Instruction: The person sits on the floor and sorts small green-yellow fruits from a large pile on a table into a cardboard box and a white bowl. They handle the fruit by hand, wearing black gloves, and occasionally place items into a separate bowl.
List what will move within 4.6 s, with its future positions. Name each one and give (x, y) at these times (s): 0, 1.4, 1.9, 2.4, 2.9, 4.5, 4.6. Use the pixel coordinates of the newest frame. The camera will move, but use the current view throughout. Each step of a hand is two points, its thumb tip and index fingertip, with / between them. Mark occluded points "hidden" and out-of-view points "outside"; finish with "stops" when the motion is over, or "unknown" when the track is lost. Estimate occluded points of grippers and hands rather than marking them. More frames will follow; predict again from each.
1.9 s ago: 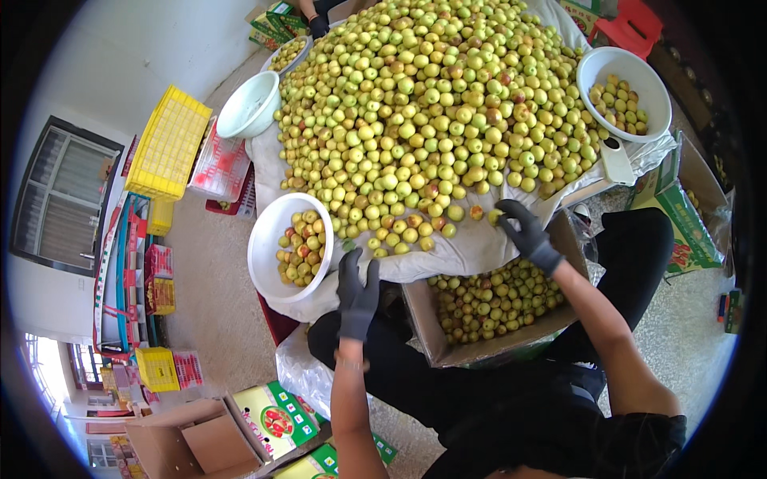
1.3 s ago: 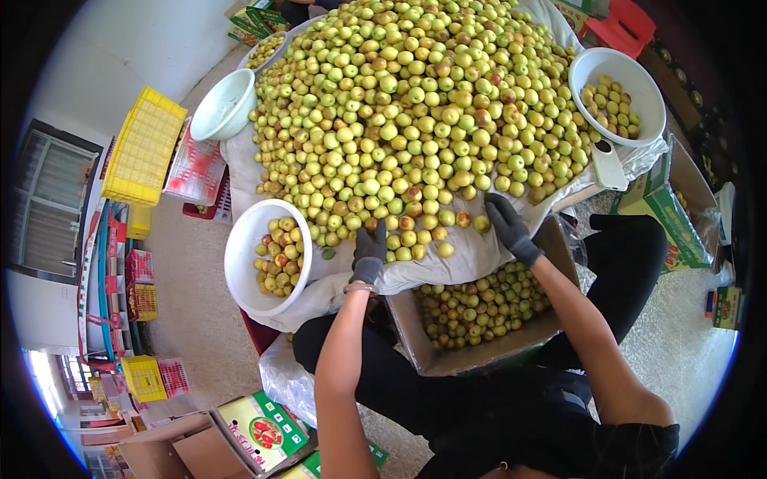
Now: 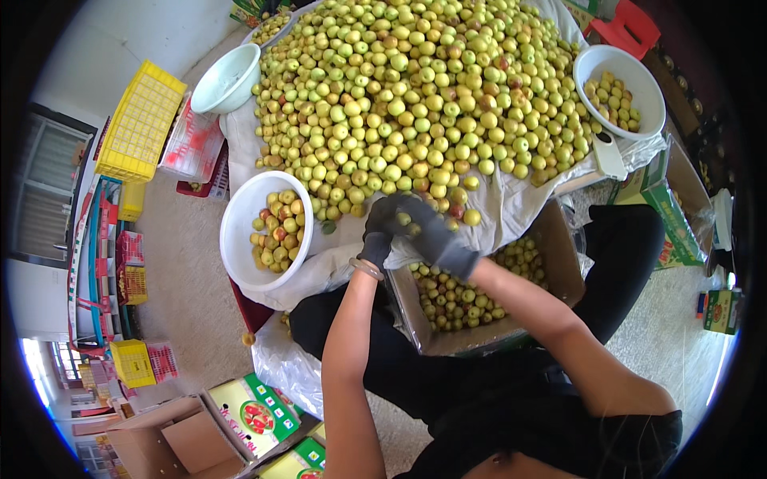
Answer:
handful of red-yellow fruits: hidden hidden hidden hidden (360, 219) (307, 227) (293, 231)
left hand: (393, 200)/(388, 192) (397, 207)/(397, 203) (396, 223)/(382, 210) (371, 194)/(363, 175) (346, 199)/(359, 200) (284, 219)/(303, 215) (274, 223)/(292, 215)
right hand: (399, 227)/(396, 207) (398, 129)/(399, 115) (424, 196)/(407, 174) (369, 185)/(365, 165) (425, 204)/(420, 192) (421, 193)/(411, 177) (441, 182)/(431, 170)

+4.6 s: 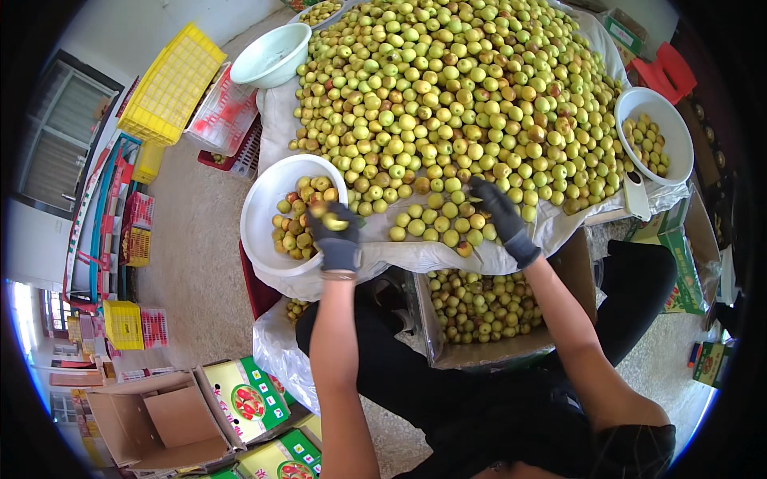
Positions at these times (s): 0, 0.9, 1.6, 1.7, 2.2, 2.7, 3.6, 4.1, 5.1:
white table cloth: (401, 256) (401, 256) (401, 256) (401, 256) (459, 215) (465, 222) (482, 228) (409, 213) (409, 213)
bunch of green-yellow fruits: (439, 224) (481, 233) hidden hidden hidden hidden hidden hidden hidden
left hand: (311, 206)/(331, 202) (456, 197)/(456, 186) (491, 282)/(485, 279) (480, 274)/(473, 279) (433, 194)/(454, 204) (443, 201)/(460, 209) (437, 212)/(457, 221) (495, 303)/(500, 302) (436, 275)/(427, 251)
right hand: (488, 196)/(478, 183) (499, 196)/(492, 189) (526, 289)/(528, 278) (520, 314)/(523, 280) (455, 297)/(452, 273) (530, 301)/(526, 274) (509, 320)/(502, 306) (518, 260)/(523, 245) (461, 162)/(463, 142)

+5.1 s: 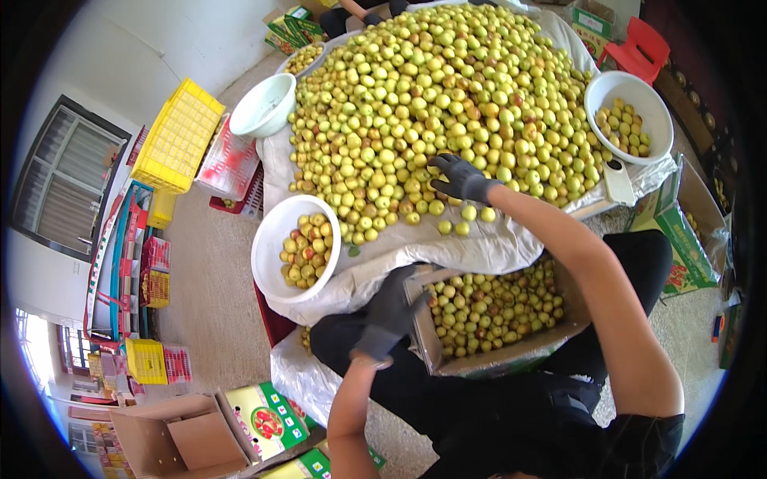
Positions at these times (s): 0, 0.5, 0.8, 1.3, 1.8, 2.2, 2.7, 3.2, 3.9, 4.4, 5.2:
small yellow-green fruit: hidden hidden hidden (425, 254) (369, 241) (362, 232) (387, 253) hidden hidden hidden hidden
left hand: (421, 290)/(412, 269) (433, 235)/(408, 217) (428, 246)/(411, 237) (422, 238)/(429, 237) (364, 223)/(369, 223) (352, 214)/(362, 215) (376, 219)/(399, 231) (313, 231)/(326, 227) (394, 240)/(380, 246) (427, 229)/(411, 211) (323, 238)/(306, 229)
right hand: (439, 185)/(439, 166) (427, 204)/(432, 189) (406, 208)/(407, 191) (442, 159)/(445, 151) (456, 187)/(453, 177) (406, 208)/(406, 204) (401, 219)/(401, 213) (461, 201)/(459, 190) (405, 241)/(409, 239) (456, 199)/(449, 207) (457, 152)/(453, 141)

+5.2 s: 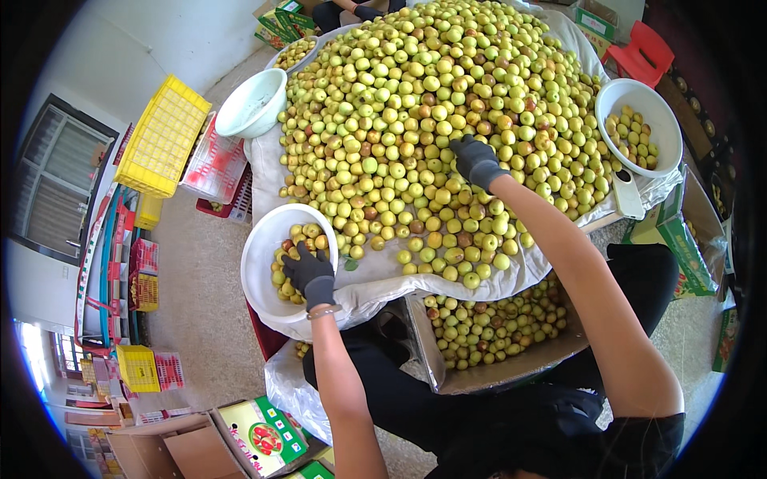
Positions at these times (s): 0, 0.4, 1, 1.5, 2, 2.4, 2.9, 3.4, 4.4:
small yellow-orange fruit: hidden hidden hidden hidden (455, 193) (400, 242) (393, 242) (395, 243) (400, 245)
left hand: (317, 251)/(298, 242) (439, 250)/(432, 233) (300, 357)/(275, 351) (424, 263)/(410, 267) (429, 240)/(438, 245) (380, 229)/(405, 228) (377, 231)/(394, 231) (411, 238)/(413, 235) (378, 236)/(399, 231)
right hand: (461, 157)/(456, 145) (439, 264)/(433, 241) (487, 269)/(488, 243) (459, 138)/(458, 122) (443, 204)/(444, 191) (408, 148)/(403, 134) (380, 159)/(374, 154) (360, 271)/(354, 259) (360, 155)/(357, 149)

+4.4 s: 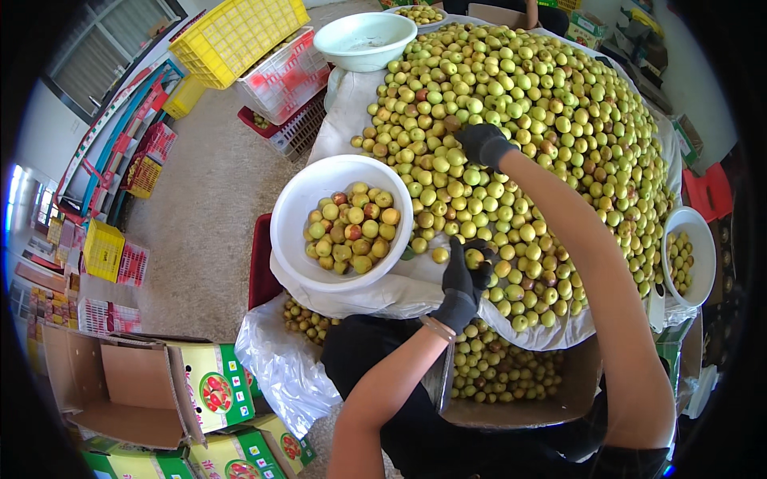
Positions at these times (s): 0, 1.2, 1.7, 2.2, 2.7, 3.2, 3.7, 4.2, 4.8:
bunch of green-yellow fruits: hidden (539, 303) (539, 303) (555, 322) hidden hidden hidden hidden hidden
left hand: (456, 237)/(479, 243) (480, 246)/(488, 255) (459, 257)/(443, 246) (536, 291)/(534, 278) (506, 245)/(495, 217) (515, 295)/(509, 280) outside unknown
right hand: (465, 146)/(463, 138) (598, 320)/(600, 309) (573, 306)/(584, 289) (564, 293)/(559, 281) (549, 221)/(559, 207) (532, 297)/(535, 274) (577, 302)/(580, 289) (535, 272)/(540, 251) (505, 308)/(508, 291)

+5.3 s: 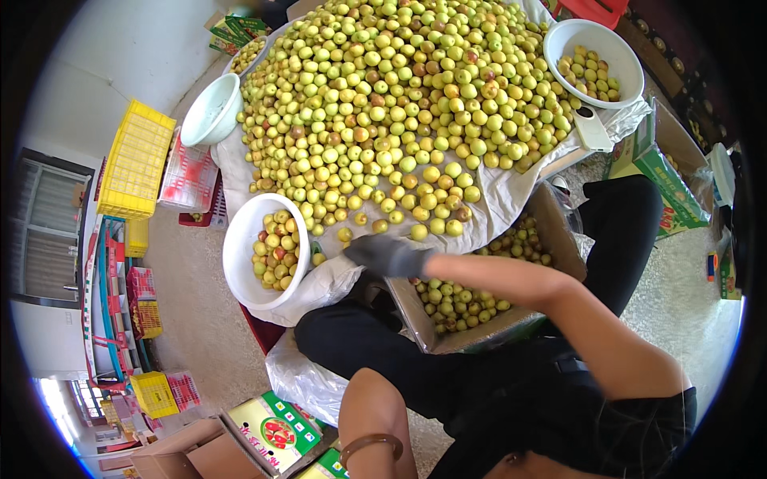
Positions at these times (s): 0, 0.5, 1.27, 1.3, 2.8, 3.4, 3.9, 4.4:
white table cloth: (342, 273) (342, 273) (342, 273) (342, 273) (428, 202) (436, 209) stops
left hand: (389, 478)/(326, 404) (421, 452)/(357, 362) (375, 190)/(371, 195) (373, 190)/(370, 193) (407, 199)/(429, 197) (416, 205)/(436, 205) stops
right hand: (347, 256)/(347, 256) (394, 197)/(395, 180) (441, 167)/(433, 160) (432, 165)/(423, 158) (478, 275)/(467, 253) (440, 290)/(435, 268) (529, 300)/(510, 296) (539, 259)/(537, 250)

